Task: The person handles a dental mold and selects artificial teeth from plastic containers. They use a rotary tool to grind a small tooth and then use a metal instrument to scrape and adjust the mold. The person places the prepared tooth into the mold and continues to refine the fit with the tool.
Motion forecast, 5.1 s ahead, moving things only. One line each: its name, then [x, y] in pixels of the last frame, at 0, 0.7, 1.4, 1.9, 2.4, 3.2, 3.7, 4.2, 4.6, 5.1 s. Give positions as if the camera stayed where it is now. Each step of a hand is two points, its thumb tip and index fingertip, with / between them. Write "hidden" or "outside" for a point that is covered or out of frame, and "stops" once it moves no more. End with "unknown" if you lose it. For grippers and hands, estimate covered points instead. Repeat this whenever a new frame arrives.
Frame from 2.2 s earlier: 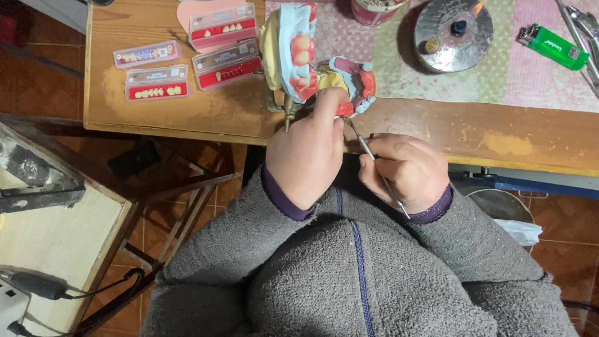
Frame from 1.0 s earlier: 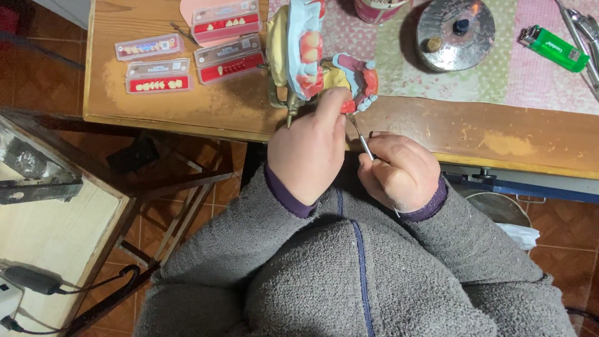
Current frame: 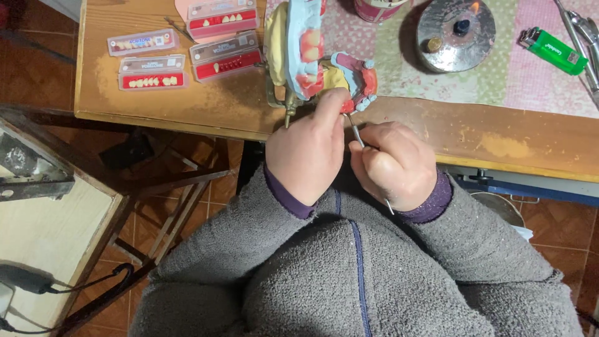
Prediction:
metal wax carving tool: [371, 165] [379, 163] [381, 167] [376, 169] [378, 168] [376, 169] [369, 170] [380, 162] [389, 158] [398, 145]
left hand: [342, 120]/[344, 94] [342, 120]/[338, 102] [338, 121]/[338, 100] [337, 123]/[342, 100] [338, 125]/[341, 101] [342, 125]/[342, 101] [339, 123]/[341, 104] [344, 124]/[340, 109] stops
right hand: [349, 145]/[370, 155] [357, 142]/[378, 150] [358, 149]/[382, 158] [353, 151]/[377, 163] [357, 151]/[381, 160] [352, 150]/[375, 159] [346, 149]/[367, 159] [356, 144]/[375, 149] [362, 136]/[383, 145] [366, 121]/[388, 132]

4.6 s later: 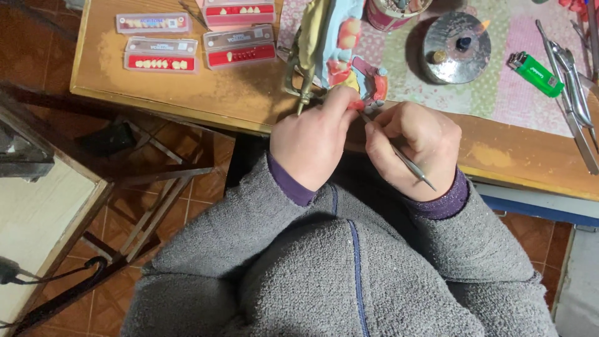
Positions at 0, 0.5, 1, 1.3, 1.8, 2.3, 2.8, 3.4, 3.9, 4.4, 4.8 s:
metal wax carving tool: [397, 152] [408, 139] [452, 105] [388, 107] [379, 95] [385, 91] [496, 102] [494, 144] [469, 139] stops
lump of red wax: [357, 105] [357, 105] [357, 105] [351, 104] [351, 95] [385, 79] [431, 57] [433, 121] [414, 117] stops
left hand: [354, 113]/[350, 99] [348, 115]/[347, 100] [346, 114]/[348, 93] [346, 117]/[341, 80] [350, 113]/[339, 85] [350, 108]/[345, 95] [351, 107]/[345, 95] [358, 110]/[360, 89] [360, 112]/[364, 103] [366, 115]/[366, 83] [361, 111]/[360, 98]
right hand: [372, 128]/[392, 139] [377, 114]/[398, 126] [403, 88]/[425, 108] [358, 106]/[380, 97] [363, 95]/[373, 97] [366, 88]/[378, 90] [453, 63]/[489, 86] [451, 124]/[483, 143] [429, 120]/[460, 138] stops

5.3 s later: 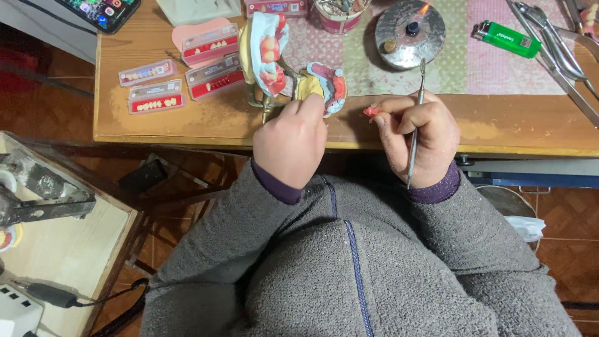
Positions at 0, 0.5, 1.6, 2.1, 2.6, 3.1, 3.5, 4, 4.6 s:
metal wax carving tool: [416, 124] [420, 125] [428, 100] [425, 110] [428, 122] [451, 122] [524, 119] [442, 137] [365, 154]
lump of red wax: [372, 111] [374, 113] [371, 97] [376, 113] [381, 119] [429, 102] [468, 89] hidden hidden
small bit of red wax: hidden hidden hidden hidden hidden hidden [326, 151] [309, 158] [313, 163]
left hand: [319, 117]/[315, 116] [323, 114]/[318, 105] [368, 116]/[363, 86] [373, 124]/[368, 115] [377, 129]/[368, 126] [394, 146]/[396, 135] [334, 150]/[326, 145] [311, 159]/[306, 148] [317, 165]/[310, 158]
right hand: [380, 113]/[407, 126] [383, 115]/[409, 126] [386, 97]/[417, 97] [383, 117]/[413, 106] [381, 123]/[415, 118] [412, 117]/[438, 109] [478, 89]/[511, 99] [538, 32]/[549, 42] [340, 160]/[361, 152]

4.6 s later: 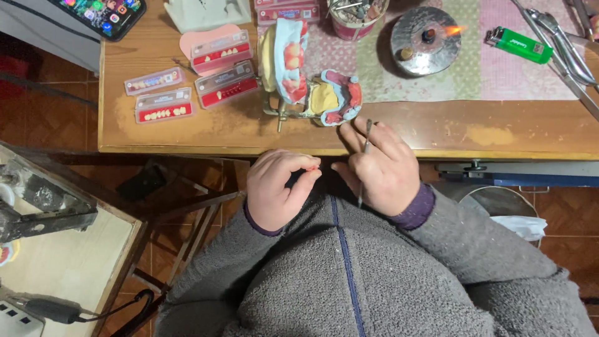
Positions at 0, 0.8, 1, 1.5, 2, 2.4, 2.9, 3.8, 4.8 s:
metal wax carving tool: [364, 159] outside outside [487, 94] [420, 131] [422, 131] stops
small bit of red wax: [312, 168] [306, 174] [305, 173] [329, 144] [331, 124] hidden hidden hidden [319, 123]
left hand: [316, 170]/[309, 163] [309, 176]/[302, 169] [308, 175]/[301, 170] [329, 148]/[322, 139] [328, 133]/[325, 121] [327, 123]/[323, 115] [326, 125]/[326, 114] [315, 136]/[328, 116] [327, 136]/[320, 104]
right hand: [339, 165]/[360, 158] outside/[517, 1] outside [438, 88]/[472, 97] [381, 123]/[413, 136] [381, 124]/[413, 137] [382, 123]/[413, 136] [385, 120]/[414, 134] [387, 121]/[413, 133]

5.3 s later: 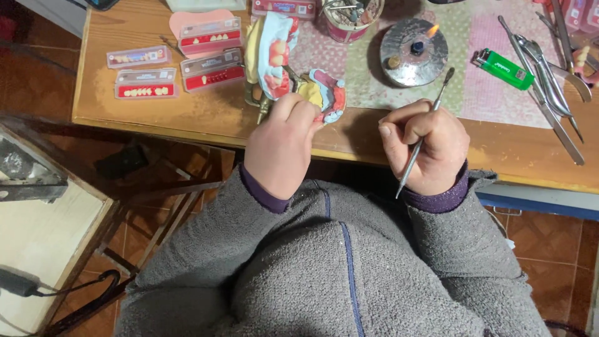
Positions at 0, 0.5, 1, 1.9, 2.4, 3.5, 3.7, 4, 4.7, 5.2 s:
metal wax carving tool: [424, 133] [558, 103] [560, 97] [552, 81] stops
dental molds on hinged articulator: [289, 81] [307, 74] [328, 90] [324, 68] [305, 77] [231, 35] [200, 28] [277, 34] [320, 60] [324, 61]
translucent plastic torch bottle: hidden outside outside [397, 136] [387, 136] hidden hidden outside stops
left hand: [321, 124]/[315, 115] [323, 127]/[319, 110] [270, 113]/[242, 40] [306, 70]/[287, 37] [293, 75]/[271, 35] [210, 35]/[188, 5] [180, 24]/[170, 7] [259, 31]/outside [306, 50]/[289, 3] [313, 53]/[311, 8]
right hand: [387, 122]/[413, 138] [535, 107]/[546, 87] [590, 111]/[597, 111] [383, 160]/[426, 108] [366, 154]/[397, 112] unknown

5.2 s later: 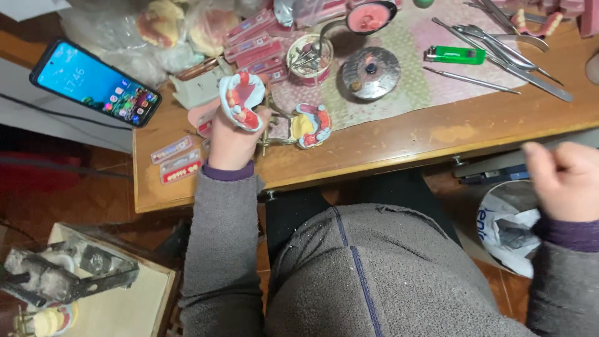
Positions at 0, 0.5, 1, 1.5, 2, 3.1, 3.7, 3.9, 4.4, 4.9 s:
dental molds on hinged articulator: [273, 119] [273, 148] stops
clear teeth case with blue label: [172, 150] [172, 150] [172, 150] [172, 150] [167, 169] [227, 199] [224, 197] [225, 197] [207, 198] [197, 190]
left hand: [268, 114]/[258, 84] [222, 154]/[192, 118] [121, 208]/[129, 227] [161, 209]/[152, 190] [159, 178]/[152, 168] [228, 208]/[220, 194] [223, 214]/[206, 184] [224, 213]/[213, 190] [200, 207]/[193, 192] [185, 203]/[178, 210]
right hand: [532, 157]/[550, 182] [385, 202]/[381, 198] [236, 251]/[216, 219] [203, 240]/[191, 184] [208, 239]/[196, 186] [242, 205]/[221, 190] [232, 192]/[220, 185] [234, 197]/[222, 188] [232, 226]/[205, 199] [225, 215]/[197, 192]

